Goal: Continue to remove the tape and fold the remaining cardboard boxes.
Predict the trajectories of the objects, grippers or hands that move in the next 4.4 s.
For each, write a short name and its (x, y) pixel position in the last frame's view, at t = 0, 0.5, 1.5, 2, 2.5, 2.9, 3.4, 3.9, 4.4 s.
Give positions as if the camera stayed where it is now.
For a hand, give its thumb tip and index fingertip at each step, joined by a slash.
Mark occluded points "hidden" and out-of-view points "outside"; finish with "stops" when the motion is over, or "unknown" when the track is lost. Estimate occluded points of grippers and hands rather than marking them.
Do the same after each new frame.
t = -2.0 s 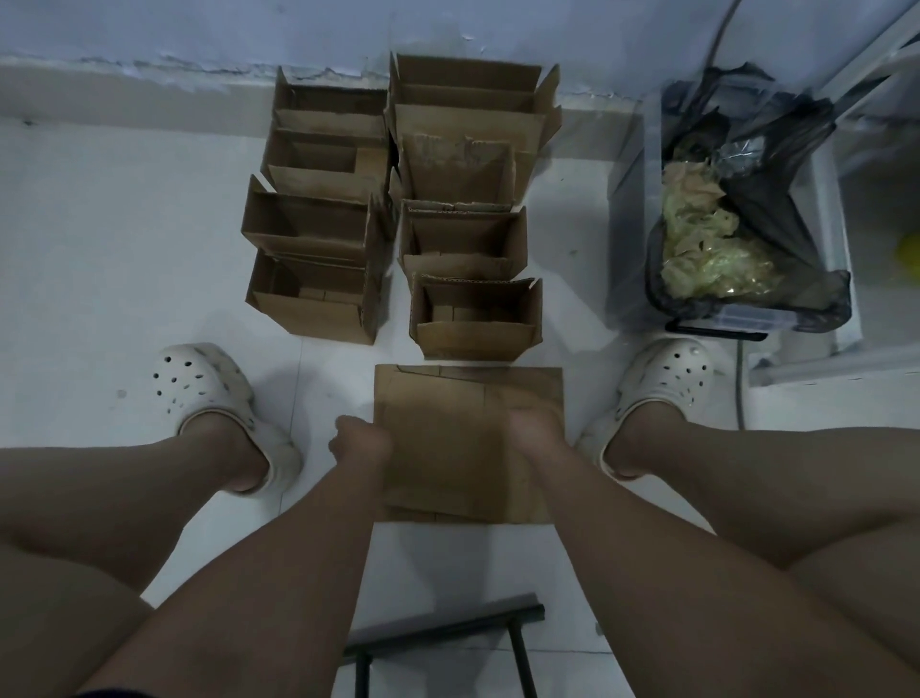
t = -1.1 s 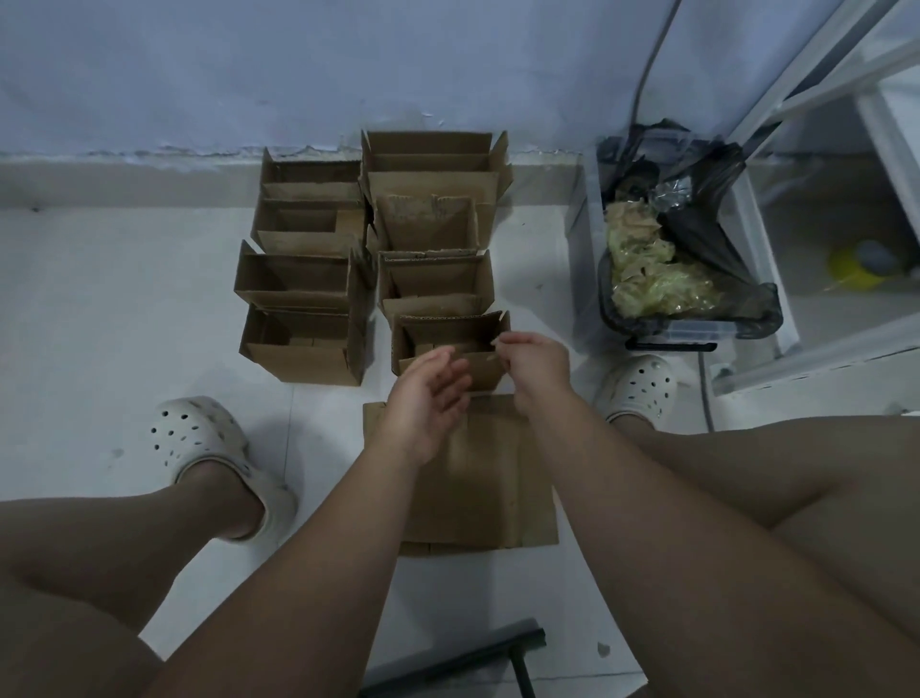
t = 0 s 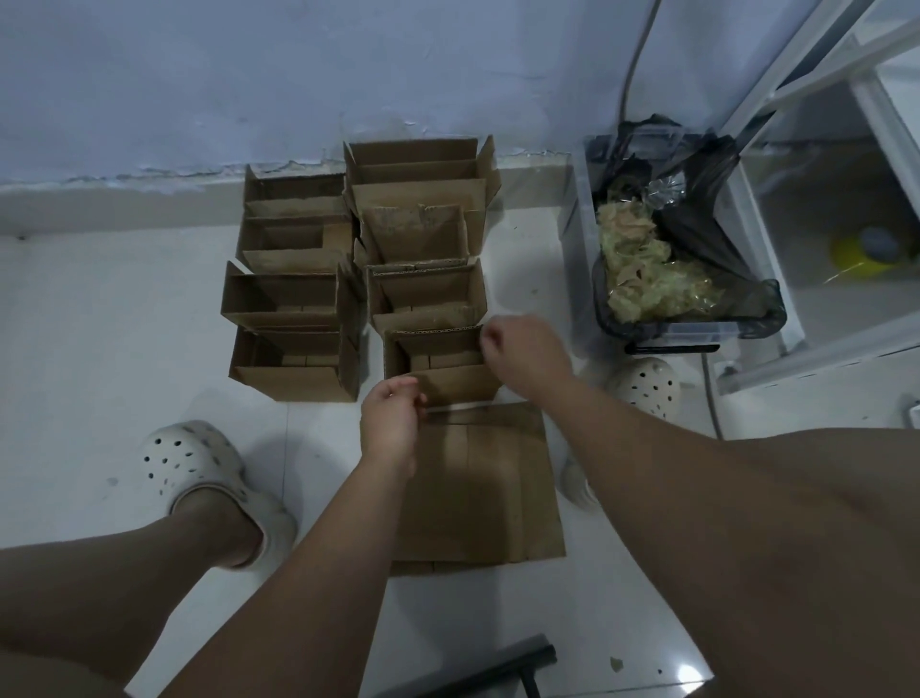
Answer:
small brown cardboard box: (443, 364) (463, 387) (427, 356) (420, 428) (421, 441) (421, 440) (417, 445) stops
strip of clear packing tape: hidden hidden hidden (420, 427) (428, 445) (425, 439) (420, 443) stops
left hand: (407, 385)/(419, 376) (404, 396)/(407, 385) (380, 347)/(375, 353) (363, 393)/(376, 441) (395, 439)/(385, 460) (395, 435)/(385, 460) (390, 444)/(372, 468) (388, 440)/(365, 454) (385, 440)/(360, 456)
right hand: (489, 334)/(483, 335) (504, 402)/(493, 396) (499, 303)/(498, 302) (450, 398)/(463, 394) (462, 450)/(471, 436) (460, 452)/(464, 452) (456, 455)/(469, 433) (454, 448)/(465, 424) (450, 443)/(457, 430)

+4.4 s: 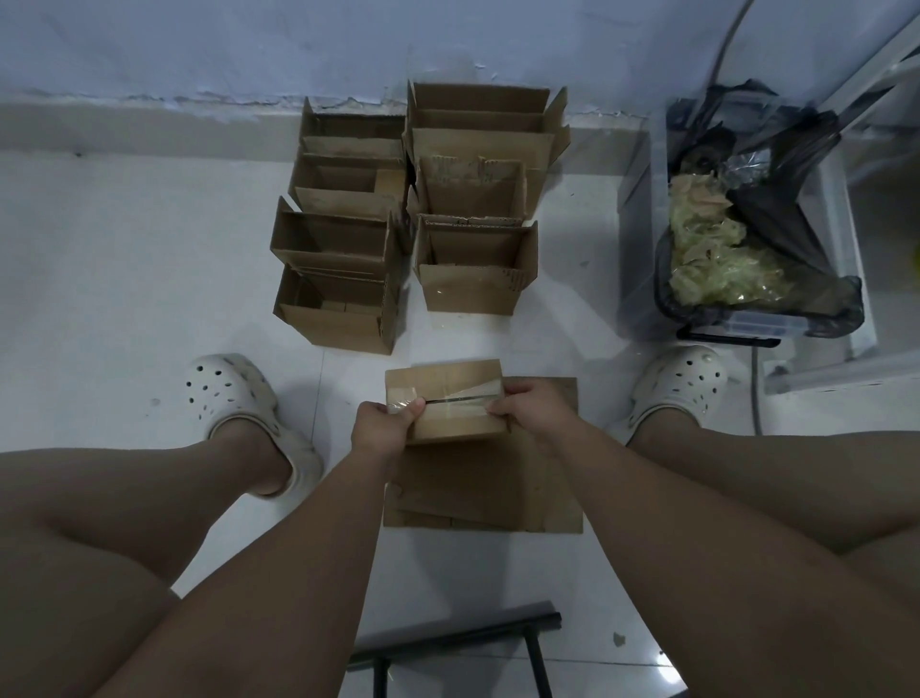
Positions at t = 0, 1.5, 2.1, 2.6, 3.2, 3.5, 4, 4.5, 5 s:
small brown cardboard box: (446, 402) (457, 392) (459, 392) (462, 396) (453, 390) (456, 389) (459, 392) (475, 391) (470, 384)
strip of clear packing tape: (450, 399) (459, 386) (466, 389) (467, 391) (488, 387) (491, 380) (492, 383) (450, 377) (424, 388)
left hand: (420, 395)/(393, 408) (496, 412)/(508, 374) (500, 408)/(514, 374) (508, 418)/(519, 384) (497, 399)/(503, 376) (496, 392)/(503, 383) (499, 391)/(500, 403) (443, 364)/(457, 356) (411, 381)/(422, 363)
right hand: (485, 406)/(492, 395) (533, 391)/(530, 392) (527, 388)/(535, 392) (533, 397)/(540, 406) (507, 393)/(497, 388) (537, 397)/(536, 362) (514, 393)/(519, 389) (519, 393)/(522, 343) (473, 404)/(485, 360)

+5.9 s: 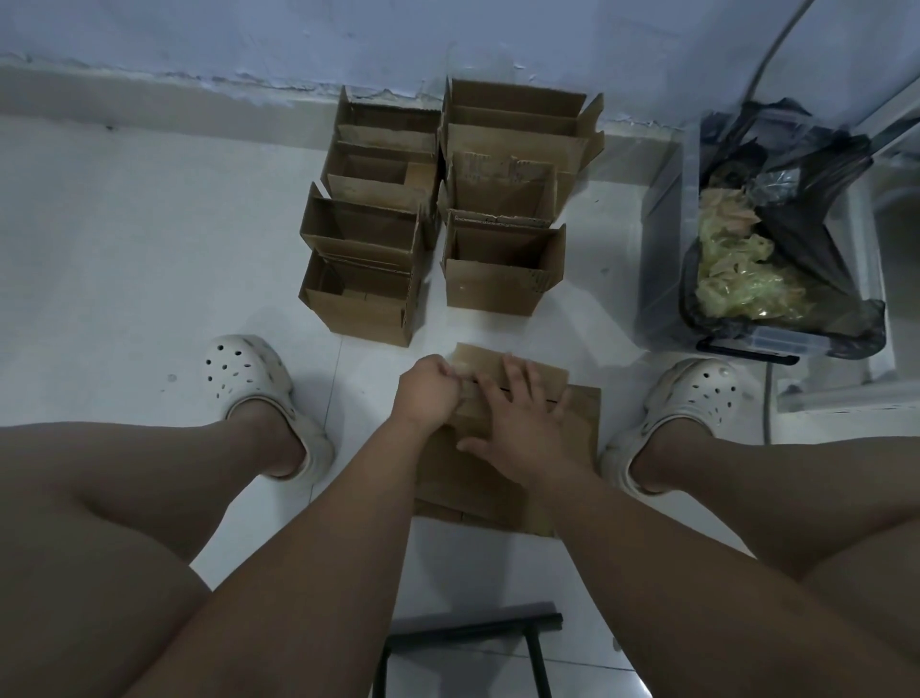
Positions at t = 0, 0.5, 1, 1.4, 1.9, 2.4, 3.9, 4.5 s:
small brown cardboard box: (506, 391) (517, 388) (517, 406) (516, 403) (512, 391) (528, 397) (536, 366) (540, 333)
strip of clear packing tape: (454, 371) (456, 383) (446, 413) (442, 417) (438, 355) (464, 327) hidden hidden
left hand: (449, 371)/(455, 381) (444, 369)/(464, 365) (429, 401)/(441, 389) (457, 395)/(454, 382) (438, 347)/(417, 345) (467, 330)/(448, 301) (522, 388)/(542, 379) (549, 363)/(553, 348)
right hand: (462, 433)/(479, 364) (505, 418)/(528, 339) (504, 431)/(496, 357) (505, 435)/(501, 360) (491, 422)/(526, 341) (479, 344)/(503, 312) (714, 293)/(714, 271) (600, 275)/(597, 274)

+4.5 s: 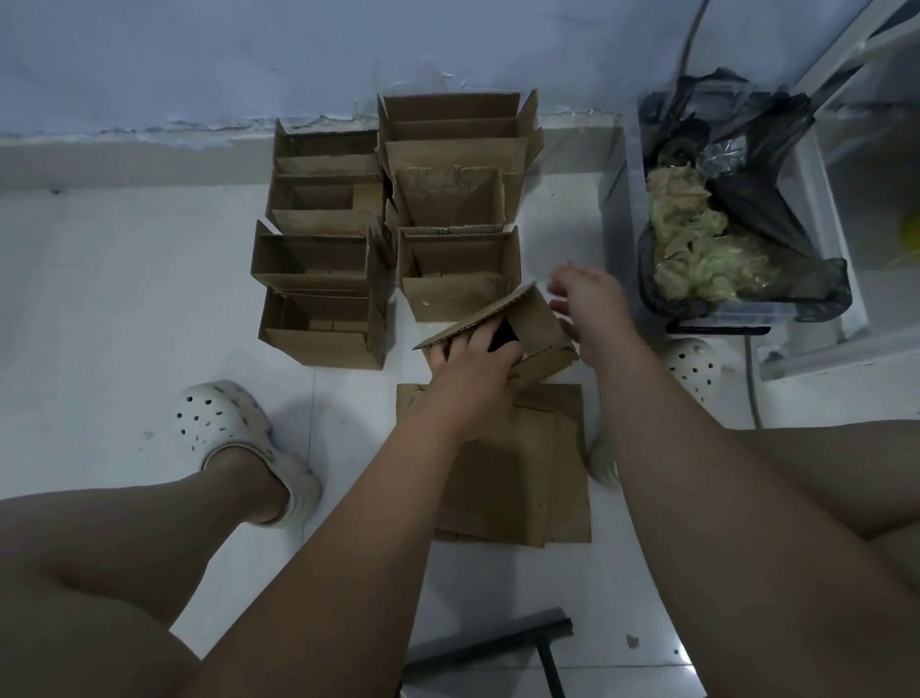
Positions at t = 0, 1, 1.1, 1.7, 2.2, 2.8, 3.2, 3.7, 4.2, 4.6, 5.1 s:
small brown cardboard box: (500, 343) (476, 341) (476, 346) (491, 348) (516, 309) (439, 360) (461, 396) (473, 435) (477, 461) (476, 488) (476, 488)
left hand: (512, 372)/(516, 355) (514, 361)/(511, 375) (516, 355)/(517, 386) (455, 377)/(474, 360) (443, 311)/(472, 321) (382, 354)/(402, 339) (414, 410)/(430, 408) (413, 442)/(417, 440) (452, 481)/(453, 468) (388, 395)/(388, 384) (370, 367)/(353, 355)
right hand: (552, 275)/(548, 275) (528, 313)/(523, 317) (533, 322)/(527, 325) (554, 324)/(557, 325) (601, 299)/(594, 312) (528, 398)/(512, 343) (553, 363)/(577, 388) (542, 436)/(550, 430) (546, 471)/(561, 445) (499, 444)/(490, 421) (477, 394)/(462, 379)

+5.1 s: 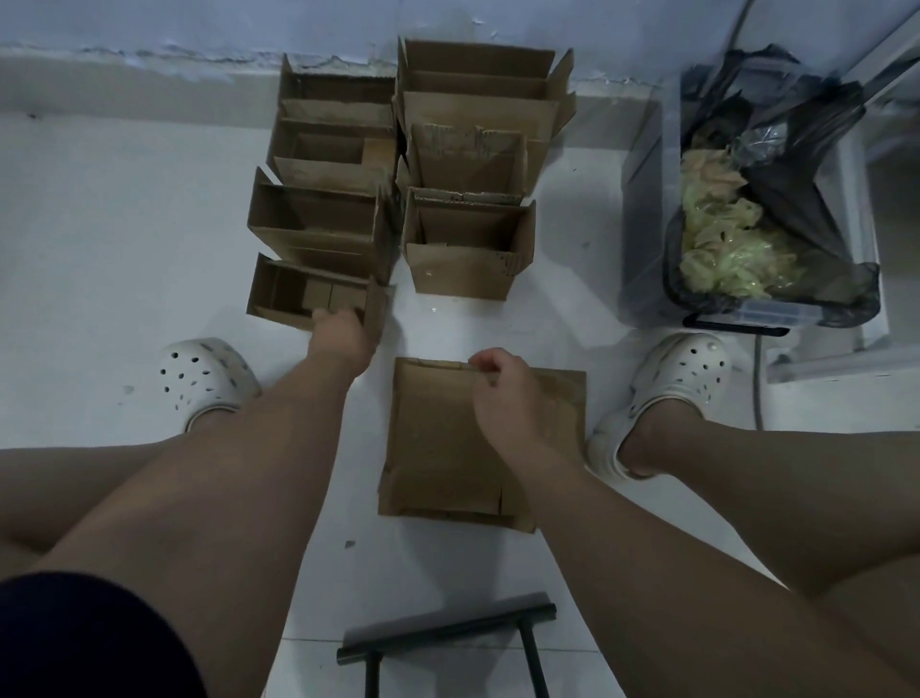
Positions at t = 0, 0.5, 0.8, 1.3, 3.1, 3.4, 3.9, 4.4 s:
small brown cardboard box: (319, 298) (290, 288) (355, 288) (484, 310) (468, 418) stops
left hand: (370, 337)/(352, 322) (322, 300)/(324, 326) (307, 271)/(326, 294) (396, 310)/(401, 309) (502, 457)/(505, 399) (483, 444)/(499, 388) (480, 445)/(497, 387) (479, 449)/(501, 394)
right hand: (483, 374)/(468, 357) (480, 366)/(465, 354) (509, 333)/(497, 329) (572, 294)/(556, 311) (515, 420)/(521, 418) (524, 424)/(522, 426) (527, 432)/(528, 438) (515, 432)/(521, 442)

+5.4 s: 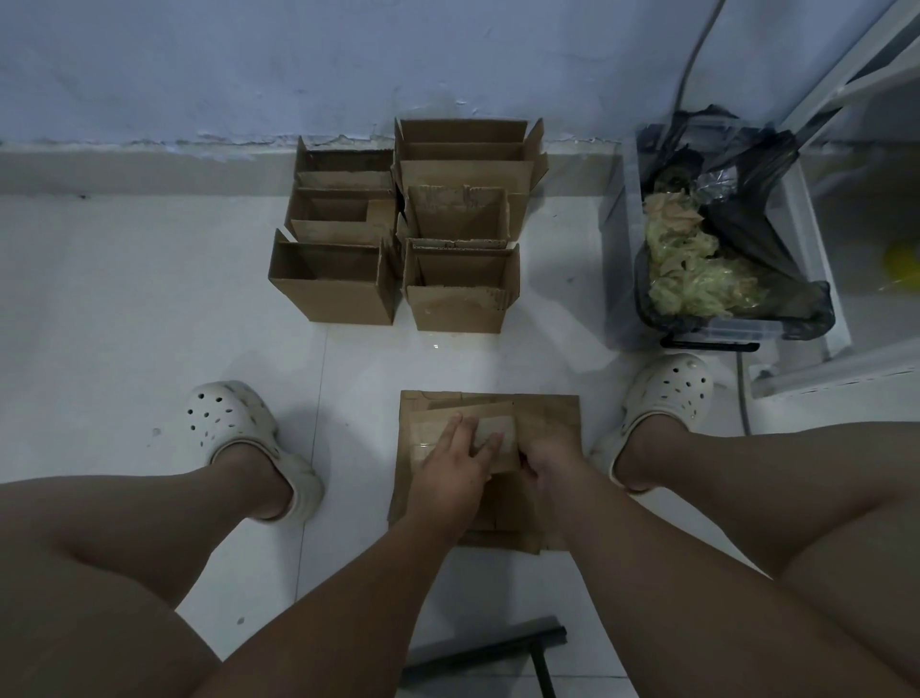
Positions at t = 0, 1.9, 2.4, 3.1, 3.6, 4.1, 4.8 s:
small brown cardboard box: (463, 442) (461, 441) (460, 443) (444, 444) (444, 445) (444, 444) (435, 442)
left hand: (497, 463)/(495, 420) (492, 439)/(475, 413) unknown
right hand: (515, 441)/(508, 444) (517, 445)/(508, 444) (508, 454)/(508, 463) (522, 415)/(512, 425) (495, 447)/(490, 459) (507, 443)/(503, 434) (494, 448)/(487, 434)

